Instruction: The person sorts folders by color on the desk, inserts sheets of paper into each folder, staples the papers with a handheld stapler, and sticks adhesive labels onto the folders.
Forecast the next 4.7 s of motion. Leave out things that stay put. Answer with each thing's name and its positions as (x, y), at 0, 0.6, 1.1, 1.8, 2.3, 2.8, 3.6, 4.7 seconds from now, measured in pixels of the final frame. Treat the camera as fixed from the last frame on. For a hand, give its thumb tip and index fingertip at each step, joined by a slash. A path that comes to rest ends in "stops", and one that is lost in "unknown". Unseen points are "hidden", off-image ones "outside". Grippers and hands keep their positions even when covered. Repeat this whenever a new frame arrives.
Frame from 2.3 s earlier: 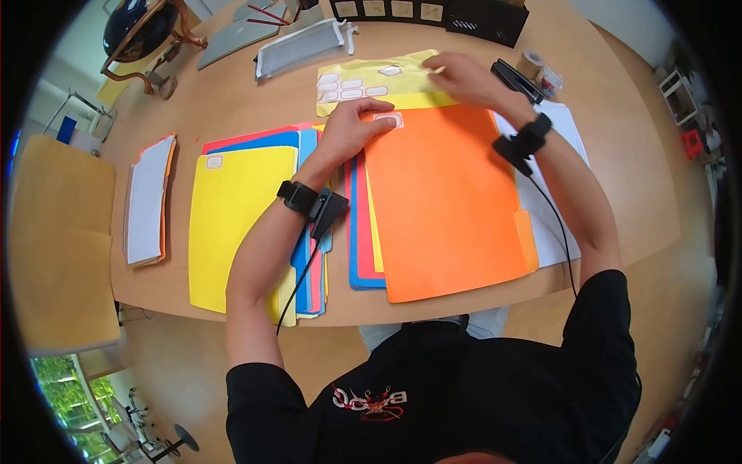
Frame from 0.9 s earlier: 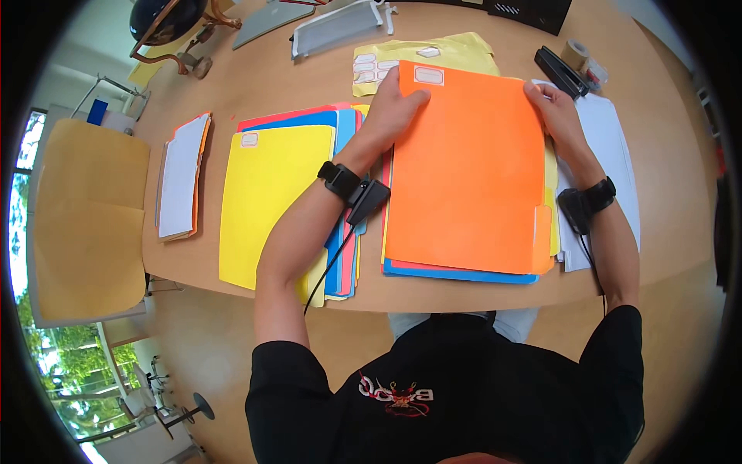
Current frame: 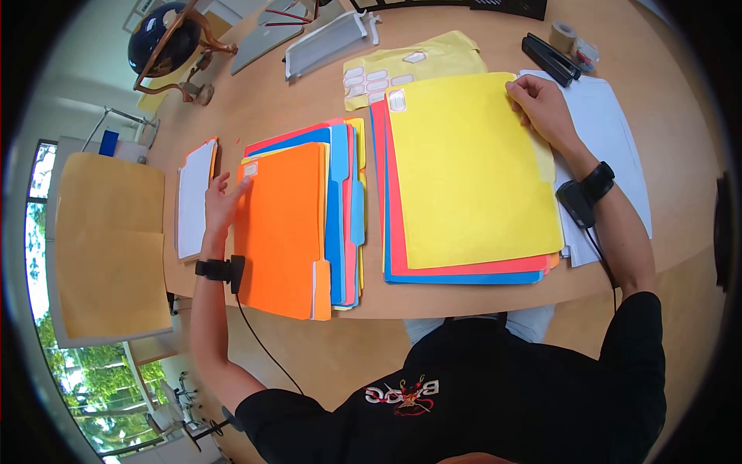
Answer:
orange folder: (282, 230) (247, 226) stops
yellow folder: (472, 174) (472, 174) (474, 173) (480, 177) (477, 181) (459, 185) (457, 184) (449, 186)
left hand: (241, 179)/(224, 174) (352, 113)/(341, 95) (419, 111)/(396, 86) (420, 106)/(410, 86) (387, 78)/(399, 81) (287, 277)/(294, 275) (293, 249)/(301, 248) (300, 242)/(307, 241)
right hand: (508, 84)/(511, 97) (508, 87)/(511, 99) (508, 90)/(511, 100) (514, 80)/(514, 94) (540, 64)/(531, 76) (601, 113)/(616, 108) (615, 121)/(623, 125) (624, 128)/(627, 134)

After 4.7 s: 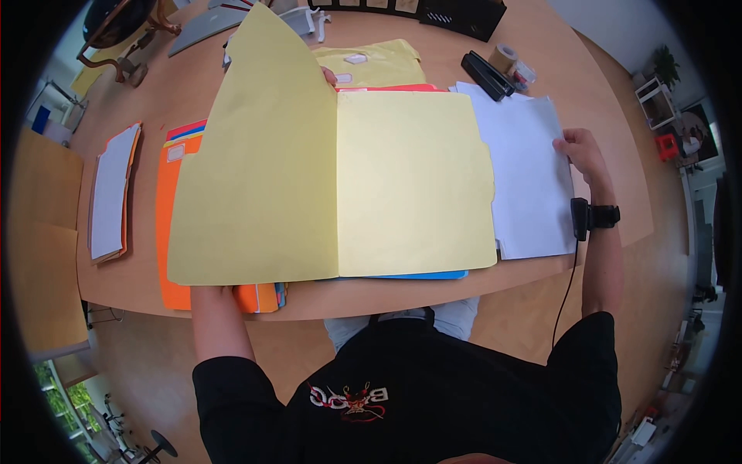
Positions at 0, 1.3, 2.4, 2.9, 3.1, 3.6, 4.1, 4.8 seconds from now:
yellow folder: (377, 186) (335, 179) (331, 180) (340, 183) (338, 185) (433, 165) (419, 179) (419, 178)
white paper sheet: (527, 176) (448, 150) (414, 187) (414, 187) (414, 187) hidden hidden hidden
black stapler: (488, 75) hidden (488, 70) (381, 47) (386, 41) (497, 78) stops
left hand: (222, 239)/(228, 238) (223, 226)/(230, 222) (240, 233)/(246, 230) (254, 219)/(258, 216) (254, 213)/(258, 211) (351, 73)/(351, 69) (362, 107)/(352, 105) (367, 87)/(366, 81)
right hand: (554, 141)/(556, 146) (491, 92)/(491, 97) (478, 71)/(493, 58) (372, 49)/(382, 44) (374, 45)/(388, 40) (485, 85)/(499, 78) (377, 69)/(372, 58) (384, 78)/(386, 74)

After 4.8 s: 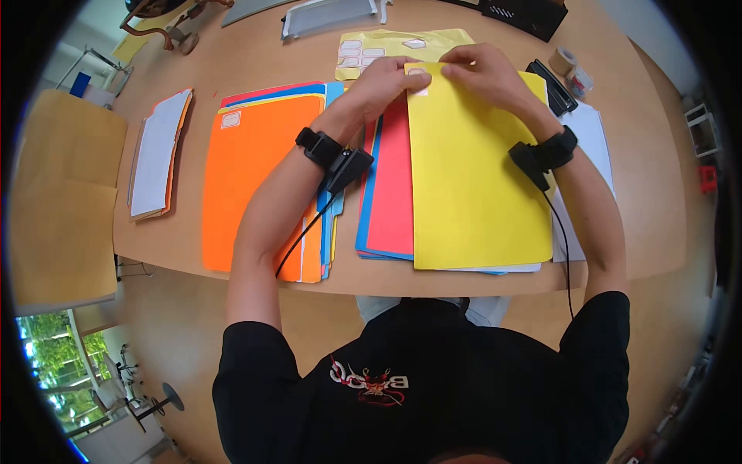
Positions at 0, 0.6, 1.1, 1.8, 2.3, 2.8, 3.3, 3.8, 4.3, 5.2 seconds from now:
yellow folder: (479, 172) (260, 160) (206, 182) stops
coral red folder: (393, 186) (393, 186) (393, 186) (460, 167) (470, 170) (469, 171) (476, 166) (477, 168) (486, 161) (404, 159)
left hand: (431, 75)/(429, 68) (204, 68)/(216, 71) (300, 87)/(298, 84) (408, 73)/(393, 65) (417, 88)/(414, 76) (418, 89)/(414, 79) (419, 82)/(416, 73) (421, 87)/(425, 77) (399, 52)/(410, 59) (343, 13)/(359, 17)
right hand: (447, 67)/(449, 63) (522, 121)/(531, 102) (513, 124)/(522, 114) (515, 124)/(520, 119) (534, 110)/(541, 113) (552, 112)/(555, 108) (538, 104)/(528, 106) (541, 105)/(528, 114) (530, 111)/(524, 113) (629, 139)/(631, 142)

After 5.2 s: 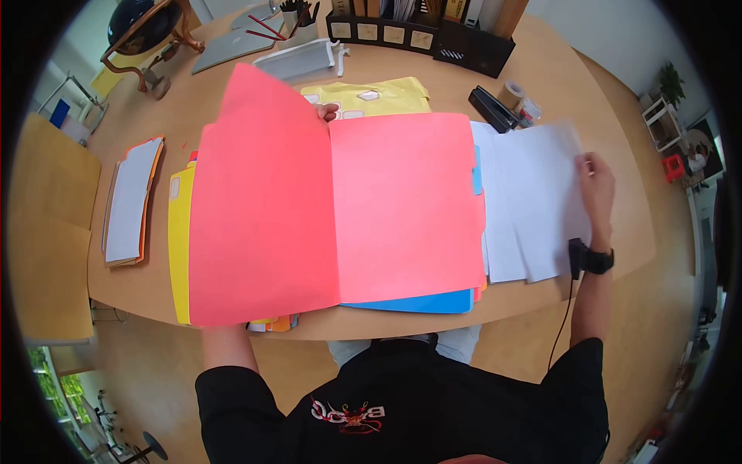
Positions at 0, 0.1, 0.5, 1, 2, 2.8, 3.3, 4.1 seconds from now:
coral red folder: (359, 211) (355, 213) (341, 215) (337, 217) (336, 214) (409, 218) (410, 223) (413, 225)
white paper sheet: (540, 197) (565, 165) (439, 197) (404, 214) (408, 222) hidden hidden hidden
black stapler: (495, 109) (495, 109) (495, 109) (495, 109) (354, 85) (485, 103) stops
left hand: (303, 68)/(317, 71) (247, 161)/(264, 160) (230, 194)/(247, 193) (229, 209)/(247, 209) (243, 205)/(260, 209) (357, 118)/(354, 128) (367, 136)/(365, 126) (366, 124)/(367, 119)
right hand: (578, 159)/(581, 161) (608, 138)/(603, 142) (496, 144)/(494, 155) (451, 159)/(462, 167) (353, 98)/(355, 102) (481, 112)/(497, 105) (401, 116)/(398, 101) (403, 135)/(411, 128)

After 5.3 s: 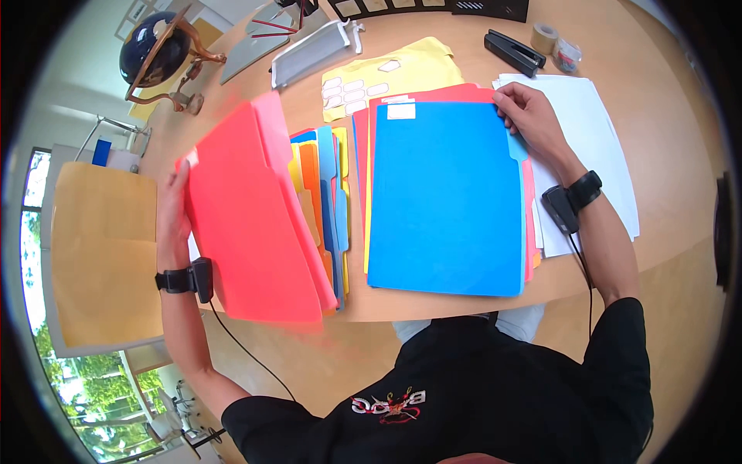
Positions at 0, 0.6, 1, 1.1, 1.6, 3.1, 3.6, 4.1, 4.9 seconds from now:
coral red folder: (255, 218) (226, 242) stops
blue folder: (446, 200) (446, 200) (447, 201) (447, 200) (463, 206) (421, 201) (416, 202) (412, 203) (403, 205)
white paper sheet: (586, 160) (586, 160) (586, 160) (586, 160) (586, 160) (586, 160) (587, 159) (561, 111) (469, 198)
left hand: (183, 160)/(194, 155) (366, 129)/(364, 110) (406, 148)/(404, 104) (406, 148)/(404, 102) (409, 133)/(398, 106) (340, 100)/(350, 106) unknown
right hand: (497, 97)/(495, 104) (494, 99)/(493, 106) (494, 99)/(493, 105) (494, 98)/(493, 105) (511, 80)/(507, 79) (585, 116)/(599, 105) (617, 95)/(622, 98) (602, 46)/(596, 49) (504, 124)/(506, 124)

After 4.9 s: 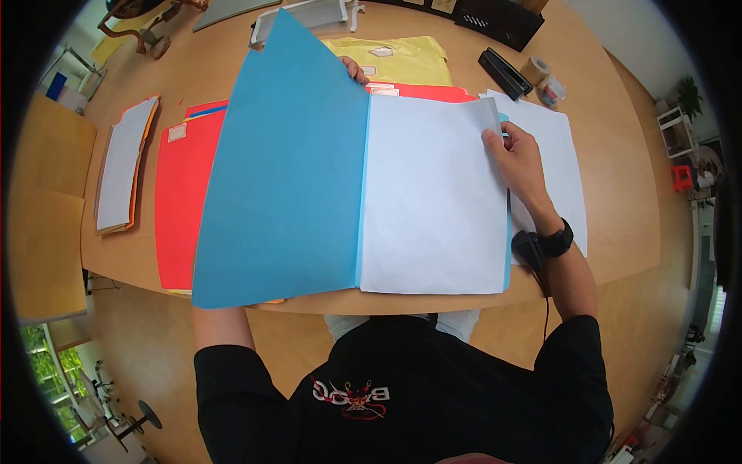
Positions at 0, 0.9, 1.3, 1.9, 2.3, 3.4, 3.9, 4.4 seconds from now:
blue folder: (359, 194) (353, 190) (352, 189) (354, 190) (356, 194) (441, 202) (439, 205) (442, 208)
black stapler: (504, 74) (502, 70) (417, 38) (511, 66) (519, 87) (531, 86) stops
left hand: (348, 3)/(354, 12) (336, 58)/(344, 71) (332, 59)/(342, 73) (333, 60)/(340, 75) (344, 64)/(350, 74) (393, 109)/(394, 92) (390, 125)/(392, 105) (391, 123)/(393, 108)
right hand: (487, 134)/(486, 135) (496, 77)/(513, 68) (412, 43)/(417, 38) (502, 75)/(511, 70) (509, 97)/(520, 80) (505, 115)/(511, 119) (497, 93)/(501, 100) (372, 77)/(366, 67)

